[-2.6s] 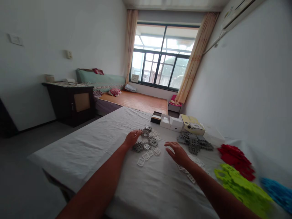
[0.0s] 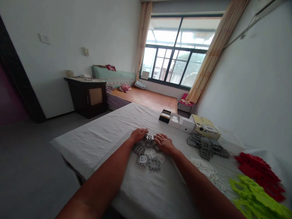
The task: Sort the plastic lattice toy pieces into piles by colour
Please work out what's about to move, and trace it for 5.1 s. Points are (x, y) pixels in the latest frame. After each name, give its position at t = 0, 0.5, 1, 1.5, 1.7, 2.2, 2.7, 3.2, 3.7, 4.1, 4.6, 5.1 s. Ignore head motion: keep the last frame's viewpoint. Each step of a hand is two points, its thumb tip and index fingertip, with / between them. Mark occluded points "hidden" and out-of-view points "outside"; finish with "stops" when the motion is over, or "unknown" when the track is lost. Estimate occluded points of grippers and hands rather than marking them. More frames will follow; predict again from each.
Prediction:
grey lattice piece with large opening: (150, 141) (164, 165) stops
white window lattice piece: hidden hidden hidden (171, 160) (171, 160) (171, 160) (171, 160) (172, 160) (184, 161) hidden hidden hidden
right hand: (156, 139)/(154, 136) (174, 151)/(169, 147) (170, 159)/(166, 158) (198, 153)/(197, 156) (206, 152)/(205, 156) (208, 158)/(207, 164) (202, 166)/(204, 176) (174, 163)/(172, 158) (188, 160)/(184, 158) (173, 161)/(165, 153) (172, 163)/(167, 161) (188, 158)/(184, 158)

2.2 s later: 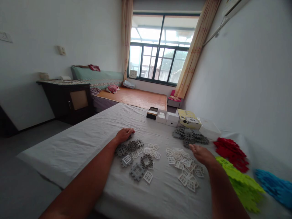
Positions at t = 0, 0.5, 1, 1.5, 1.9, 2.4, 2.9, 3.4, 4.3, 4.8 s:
white window lattice piece: (157, 155) (157, 155) (157, 155) (169, 154) hidden hidden hidden hidden hidden hidden
right hand: (189, 147)/(190, 153) (182, 156)/(184, 165) (157, 158)/(156, 153) (171, 152)/(167, 152) (156, 156)/(149, 149) (155, 157)/(151, 156) (170, 151)/(167, 151) (153, 161)/(149, 156) (166, 152)/(166, 154) (156, 160)/(151, 158)

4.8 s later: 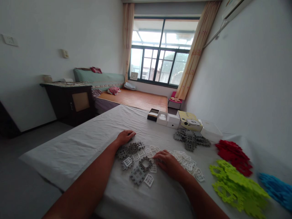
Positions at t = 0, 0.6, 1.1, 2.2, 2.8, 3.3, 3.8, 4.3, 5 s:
right hand: (157, 163)/(152, 160) (160, 160)/(156, 158) (159, 160)/(152, 153) (167, 157)/(163, 154) (158, 166)/(154, 161) (155, 165)/(152, 162) (156, 165)/(153, 163) (156, 162)/(157, 161) (166, 152)/(166, 155)

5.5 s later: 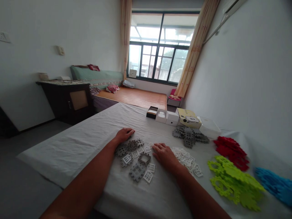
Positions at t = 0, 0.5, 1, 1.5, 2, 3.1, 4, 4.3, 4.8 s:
right hand: (155, 154)/(152, 148) (157, 157)/(154, 153) (170, 149)/(164, 148) (153, 155)/(147, 150) (154, 158)/(151, 156) (154, 156)/(147, 150) (157, 152)/(152, 150) (169, 149)/(165, 148) (148, 171)/(144, 158)

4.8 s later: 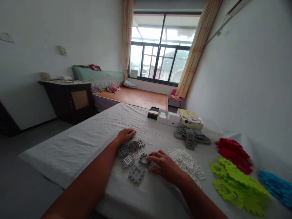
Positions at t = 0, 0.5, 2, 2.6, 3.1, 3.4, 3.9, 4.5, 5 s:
grey lattice piece with large opening: (145, 160) (145, 154) (148, 150) (148, 152) (148, 152) (150, 154) (155, 149) stops
white window lattice piece: (151, 166) (149, 162) (149, 155) hidden hidden hidden hidden hidden hidden
right hand: (149, 172)/(145, 159) (150, 171)/(147, 155) (154, 153)/(151, 148) (167, 149)/(164, 146) (152, 161)/(148, 157) (153, 160)/(152, 158) (160, 151)/(157, 147) stops

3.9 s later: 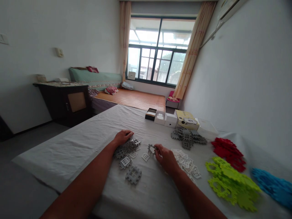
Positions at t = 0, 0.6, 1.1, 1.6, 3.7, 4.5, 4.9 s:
grey lattice piece with large opening: (152, 150) (152, 151) (152, 151) (191, 135) hidden hidden hidden
grey square lattice piece: (134, 176) (134, 176) (134, 176) (134, 176) (144, 158) (147, 152) (148, 152)
left hand: (133, 133)/(133, 135) (133, 133)/(134, 135) (133, 133)/(134, 135) (132, 134)/(133, 136) (127, 137)/(127, 141) (128, 133)/(131, 138) (128, 132)/(130, 137)
right hand: (157, 152)/(154, 148) (157, 152)/(154, 146) (158, 151)/(154, 147) (190, 132)/(190, 128) (144, 162)/(141, 152) (151, 155)/(146, 149) (154, 154)/(147, 147)

